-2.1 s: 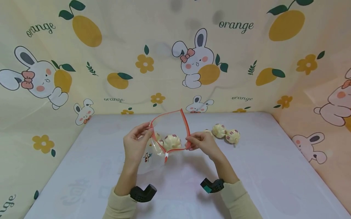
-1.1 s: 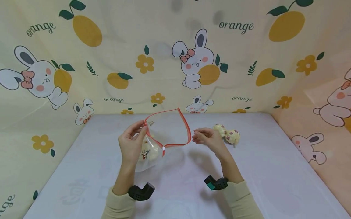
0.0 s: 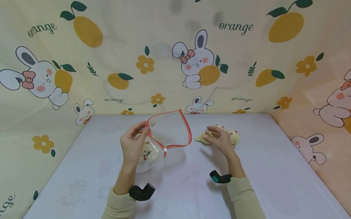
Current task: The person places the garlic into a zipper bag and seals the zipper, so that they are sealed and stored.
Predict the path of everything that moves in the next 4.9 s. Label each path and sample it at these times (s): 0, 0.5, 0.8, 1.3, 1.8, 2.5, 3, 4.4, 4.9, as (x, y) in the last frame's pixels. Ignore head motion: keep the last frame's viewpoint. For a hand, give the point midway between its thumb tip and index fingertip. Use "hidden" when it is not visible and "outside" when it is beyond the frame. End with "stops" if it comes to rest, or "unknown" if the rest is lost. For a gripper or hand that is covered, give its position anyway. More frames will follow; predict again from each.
garlic bulb: (207, 137) (207, 137) (207, 137) (207, 137) (207, 137) (207, 134) (206, 131) (205, 125) (206, 124)
right hand: (209, 133) (210, 134) (210, 134) (210, 136) (211, 136) (211, 133) (210, 130) (211, 126) (212, 125)

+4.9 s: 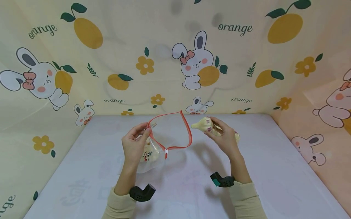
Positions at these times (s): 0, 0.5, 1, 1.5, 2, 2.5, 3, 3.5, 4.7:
garlic bulb: (205, 125) (206, 123) (205, 122) (204, 123) (202, 123) (201, 124) (198, 126) (193, 127) (186, 132)
right hand: (211, 125) (211, 124) (212, 123) (210, 124) (209, 124) (207, 125) (203, 126) (199, 128) (192, 133)

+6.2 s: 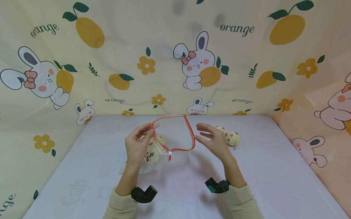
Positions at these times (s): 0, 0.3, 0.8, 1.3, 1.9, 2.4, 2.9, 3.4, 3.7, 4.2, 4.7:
right hand: (198, 131) (203, 130) (210, 128) (215, 127) (220, 127) (225, 127) (228, 128) (231, 130) (234, 130) (236, 132) (237, 135)

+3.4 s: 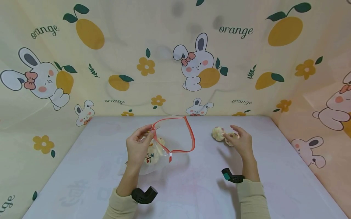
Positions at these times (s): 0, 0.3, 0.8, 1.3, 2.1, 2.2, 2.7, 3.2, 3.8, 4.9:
garlic bulb: (231, 140) (231, 140) (231, 140) (231, 140) (232, 140) (232, 140) (232, 140) (233, 139) (234, 138) (232, 132)
right hand: (231, 131) (233, 131) (235, 133) (236, 135) (236, 137) (235, 138) (236, 138) (236, 137) (238, 135) (235, 130)

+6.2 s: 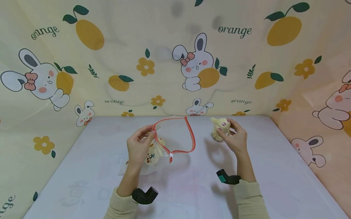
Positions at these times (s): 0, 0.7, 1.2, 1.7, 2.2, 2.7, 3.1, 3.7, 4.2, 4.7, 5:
garlic bulb: (223, 125) (217, 124) (214, 124) (212, 124) (210, 126) (206, 126) (204, 128) (201, 129) (197, 130) (194, 132) (192, 133)
right hand: (225, 125) (220, 124) (217, 125) (214, 125) (213, 126) (209, 128) (207, 129) (204, 130) (200, 131) (197, 133) (195, 134)

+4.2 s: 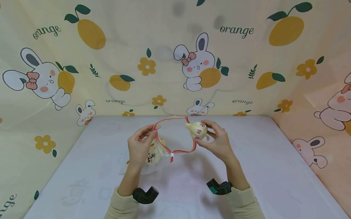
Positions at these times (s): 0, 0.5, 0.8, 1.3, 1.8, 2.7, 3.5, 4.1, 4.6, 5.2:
garlic bulb: (198, 130) (195, 132) (193, 133) (190, 135) (188, 137) (172, 147) stops
right hand: (201, 132) (199, 133) (196, 134) (193, 136) (191, 137) (198, 134) (207, 130) (213, 129) (218, 129) (222, 128)

